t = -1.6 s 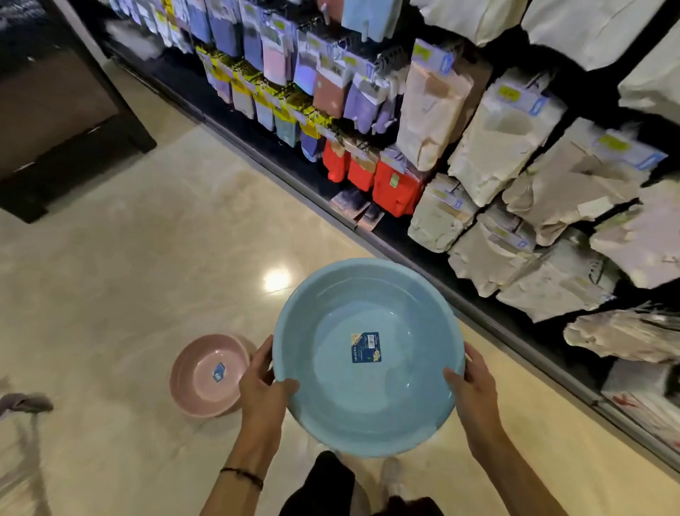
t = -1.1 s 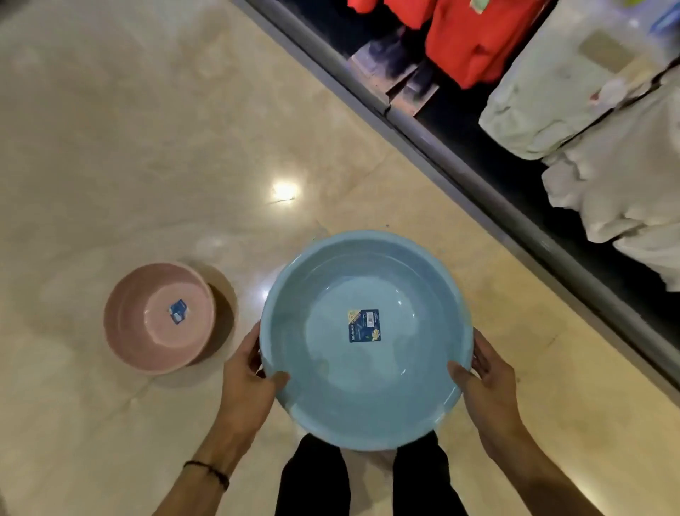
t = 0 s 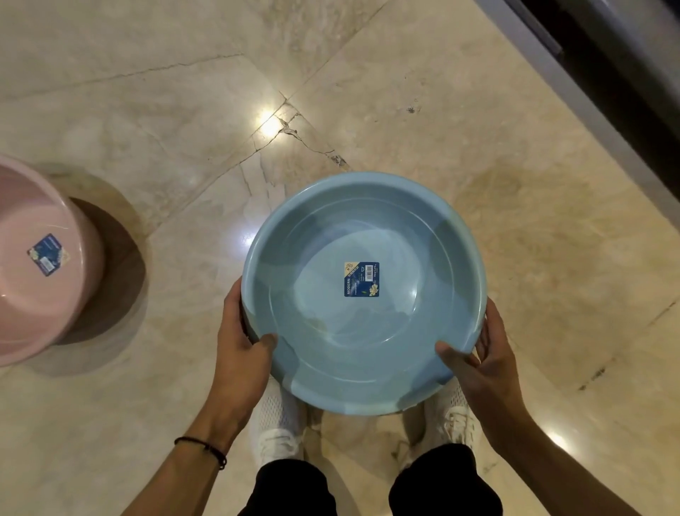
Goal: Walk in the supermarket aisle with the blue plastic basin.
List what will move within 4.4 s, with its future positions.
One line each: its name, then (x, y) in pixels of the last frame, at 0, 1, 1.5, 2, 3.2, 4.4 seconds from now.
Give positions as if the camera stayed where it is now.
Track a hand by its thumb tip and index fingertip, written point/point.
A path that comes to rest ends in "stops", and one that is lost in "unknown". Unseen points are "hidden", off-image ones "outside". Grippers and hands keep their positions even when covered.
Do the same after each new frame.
stack of plastic basins with blue top basin: (363, 293) hidden hidden hidden hidden outside

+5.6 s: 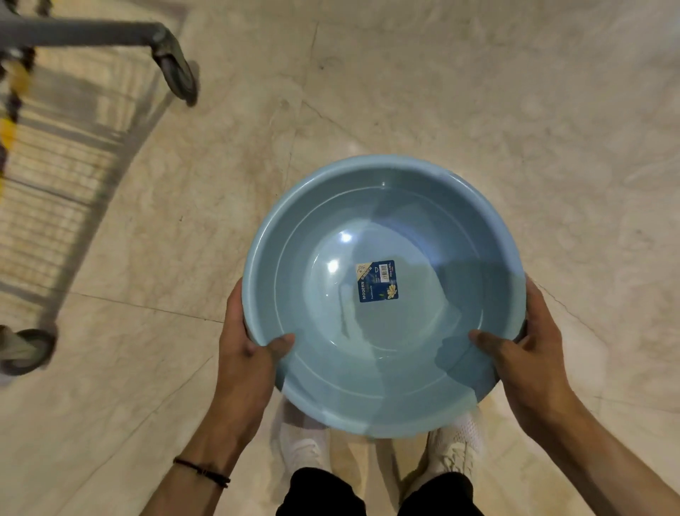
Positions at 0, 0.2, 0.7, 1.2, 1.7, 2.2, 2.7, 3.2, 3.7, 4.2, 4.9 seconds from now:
stack of plastic basins with blue top basin: (384, 296) (394, 265) hidden hidden hidden hidden hidden hidden hidden hidden hidden
left hand: (290, 336)/(260, 274) (241, 325)/(178, 228) unknown
right hand: (474, 338)/(503, 270) (540, 325)/(605, 199) unknown

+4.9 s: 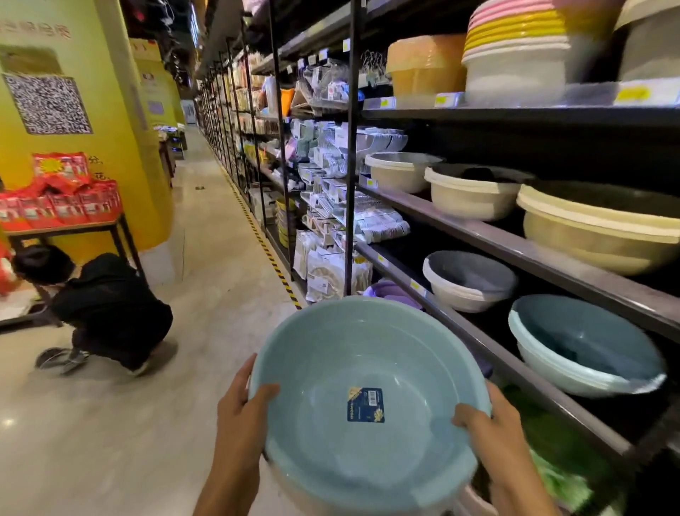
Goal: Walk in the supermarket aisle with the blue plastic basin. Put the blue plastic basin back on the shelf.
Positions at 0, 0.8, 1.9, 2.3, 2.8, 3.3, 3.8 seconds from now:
stack of plastic basins with blue top basin: (370, 410) (319, 253) (360, 233) (364, 236) (385, 233) (404, 237) (406, 238)
left hand: (275, 389)/(265, 352) (284, 240)/(285, 224) (344, 221)/(348, 215) (351, 224)/(356, 219) (374, 217)/(374, 218) (390, 220)/(393, 220) (392, 222)/(394, 220)
right hand: (452, 416)/(457, 378) (358, 262)/(365, 246) (377, 242)/(386, 234) (380, 240)/(387, 237) (406, 233)/(409, 238) (429, 238)/(428, 238) (422, 241)/(431, 244)

